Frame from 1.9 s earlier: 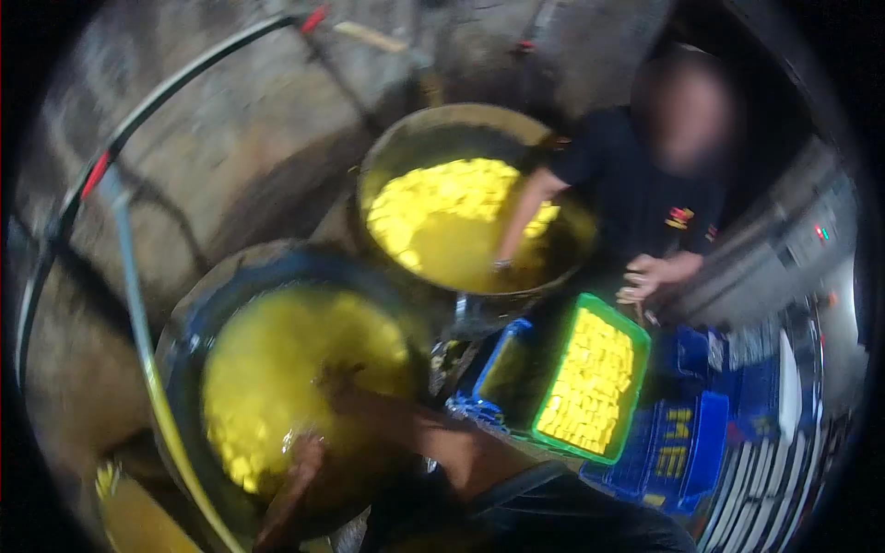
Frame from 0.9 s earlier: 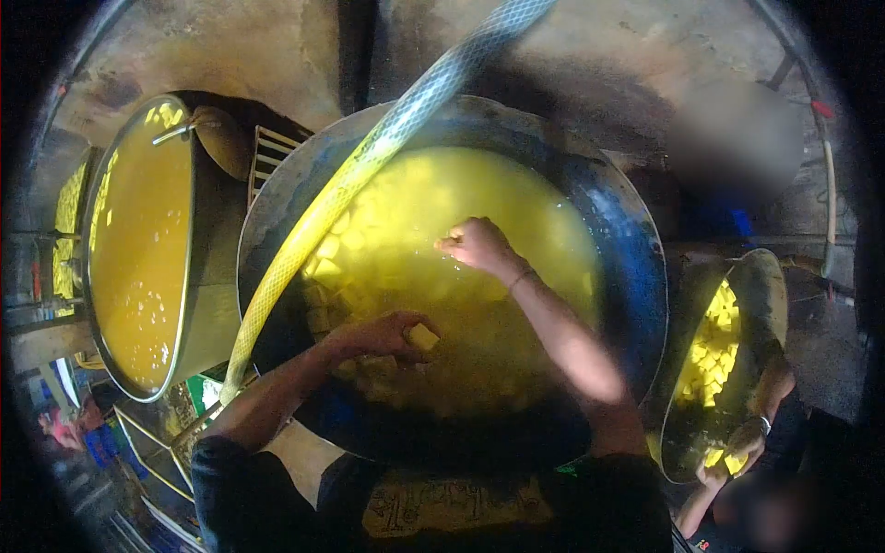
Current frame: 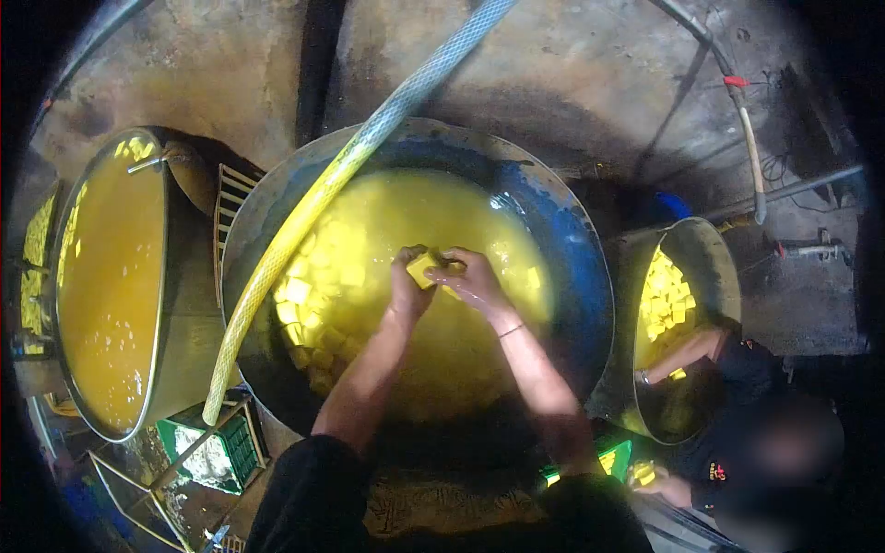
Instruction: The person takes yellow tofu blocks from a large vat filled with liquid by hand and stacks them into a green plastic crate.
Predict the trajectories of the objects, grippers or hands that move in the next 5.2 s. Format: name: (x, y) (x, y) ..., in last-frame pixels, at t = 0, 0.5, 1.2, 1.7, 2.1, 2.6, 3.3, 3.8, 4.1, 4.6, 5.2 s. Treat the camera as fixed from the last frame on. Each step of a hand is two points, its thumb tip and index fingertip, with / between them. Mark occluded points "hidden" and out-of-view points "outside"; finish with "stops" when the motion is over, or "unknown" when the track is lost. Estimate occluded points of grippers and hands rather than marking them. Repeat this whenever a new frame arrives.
handful of yellow tofu blocks: (430, 271) (402, 260) (557, 340) outside (565, 533) (557, 499) hidden hidden hidden hidden hidden
left hand: (417, 251)/(428, 249) (413, 252)/(430, 245) (543, 295)/(559, 292) (648, 525)/(641, 525) (550, 526)/(558, 517) (550, 489)/(560, 485) (569, 526)/(590, 517) (412, 336)/(417, 323) (411, 347)/(412, 335) (448, 268)/(445, 260) (436, 299)/(435, 284)
right hand: (431, 274)/(436, 263) (368, 266)/(378, 239) (563, 373)/(589, 346) outside/(636, 543) (583, 541)/(578, 535) (564, 507)/(565, 505) (551, 520)/(558, 512) (516, 352)/(519, 337) (463, 326)/(468, 318) (463, 334)/(466, 326) (358, 231)/(359, 233)

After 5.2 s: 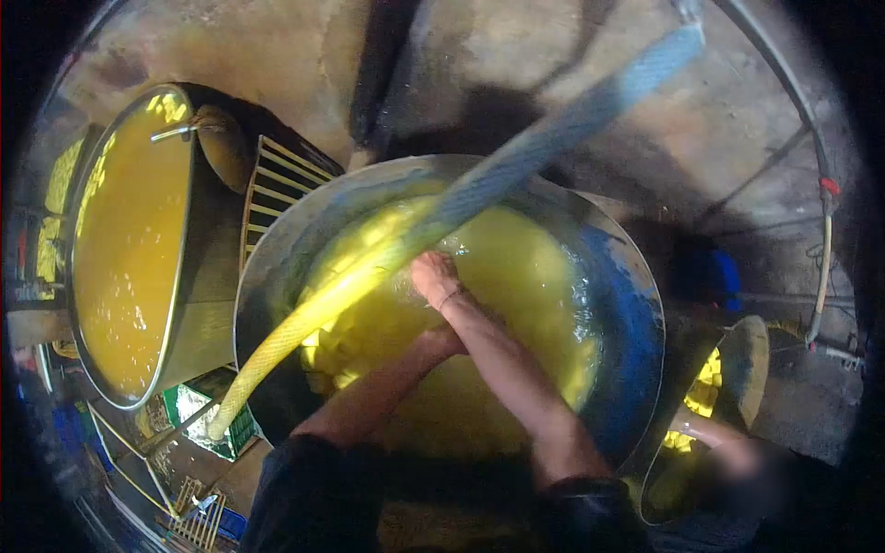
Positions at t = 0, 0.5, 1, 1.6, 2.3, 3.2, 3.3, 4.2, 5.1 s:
handful of yellow tofu blocks: hidden (489, 294) (500, 320) (510, 336) outside (565, 548) (565, 528) hidden hidden
left hand: (477, 345)/(479, 326) (478, 296)/(481, 277) (497, 293)/(514, 288) (493, 299)/(513, 295) outside (541, 535)/(551, 526) (534, 532)/(546, 523) (509, 550)/(514, 531) (493, 547)/(480, 536)
right hand: (405, 253)/(406, 253) (500, 308)/(505, 284) (490, 313)/(510, 281) (549, 374)/(547, 356) outside outside (579, 535)/(579, 536) outside/(584, 552) (591, 524)/(595, 519)

